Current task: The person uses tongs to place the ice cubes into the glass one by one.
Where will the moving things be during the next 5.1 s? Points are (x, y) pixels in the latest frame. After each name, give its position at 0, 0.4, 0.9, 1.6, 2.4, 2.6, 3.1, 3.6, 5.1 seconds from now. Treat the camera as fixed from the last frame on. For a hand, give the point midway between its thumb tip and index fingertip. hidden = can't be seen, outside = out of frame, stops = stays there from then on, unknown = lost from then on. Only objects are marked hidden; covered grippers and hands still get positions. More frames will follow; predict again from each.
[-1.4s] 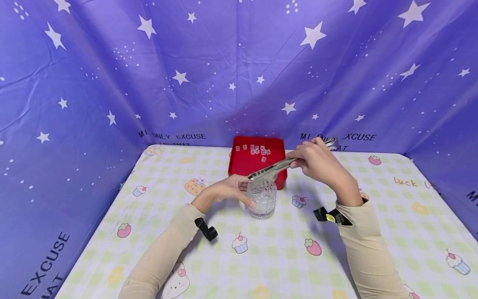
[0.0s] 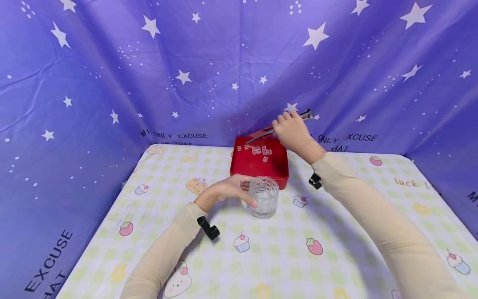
metal tongs: (276, 128) (273, 133) (270, 136) (270, 141) (273, 143) (274, 143) (274, 140) (277, 134) (298, 144)
right hand: (284, 127) (279, 132) (277, 135) (276, 143) (278, 143) (279, 143) (281, 140) (284, 132) (306, 141)

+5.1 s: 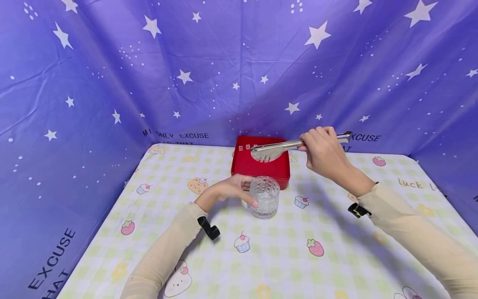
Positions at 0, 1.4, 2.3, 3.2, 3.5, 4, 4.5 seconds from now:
metal tongs: (299, 145) (298, 169) (295, 164) (281, 133) (274, 133) (268, 134) (268, 135)
right hand: (307, 141) (305, 169) (302, 163) (286, 130) (280, 130) (276, 131) (274, 134)

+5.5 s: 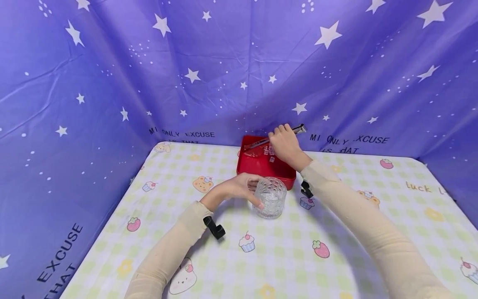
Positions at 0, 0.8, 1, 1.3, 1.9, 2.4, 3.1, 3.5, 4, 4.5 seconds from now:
metal tongs: (273, 140) (275, 142) (276, 141) (280, 139) (292, 137) (302, 139) (304, 158) (301, 164) stops
right hand: (281, 138) (281, 142) (283, 142) (289, 139) (301, 134) (310, 137) (313, 158) (311, 164) stops

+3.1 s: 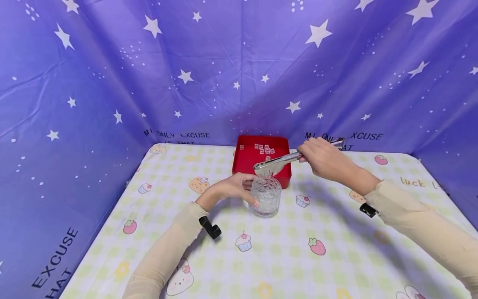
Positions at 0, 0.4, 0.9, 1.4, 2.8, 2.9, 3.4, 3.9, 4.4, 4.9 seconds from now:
metal tongs: (297, 156) (295, 163) (294, 163) (295, 164) (276, 136) (273, 136) (269, 134) (266, 135) (266, 138) (268, 139)
right hand: (307, 156) (304, 163) (303, 164) (304, 165) (282, 131) (280, 130) (275, 130) (272, 134) (272, 135) (275, 137)

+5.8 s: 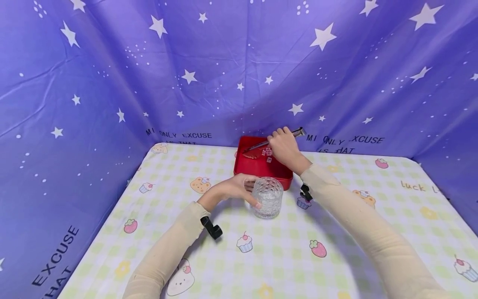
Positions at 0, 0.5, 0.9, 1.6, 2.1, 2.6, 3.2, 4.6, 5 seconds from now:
metal tongs: (273, 142) (278, 139) (284, 139) (297, 145) (300, 159) (298, 164) (297, 162) (293, 141) (294, 144)
right hand: (280, 142) (287, 138) (292, 137) (306, 143) (310, 159) (309, 165) (306, 161) (301, 141) (299, 144)

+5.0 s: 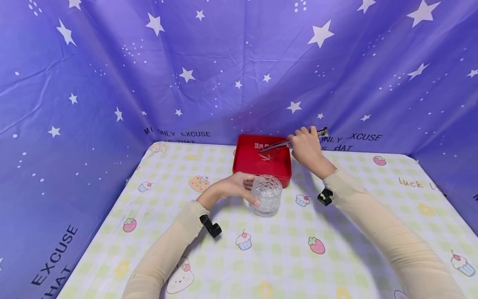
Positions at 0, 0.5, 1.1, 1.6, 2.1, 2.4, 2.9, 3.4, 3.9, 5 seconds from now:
metal tongs: (292, 142) (293, 145) (289, 148) (287, 146) (289, 141) (292, 139) (300, 145) (299, 153) (296, 162) (296, 166)
right hand: (297, 142) (299, 145) (296, 148) (295, 144) (298, 138) (299, 135) (307, 140) (308, 151) (304, 160) (303, 165)

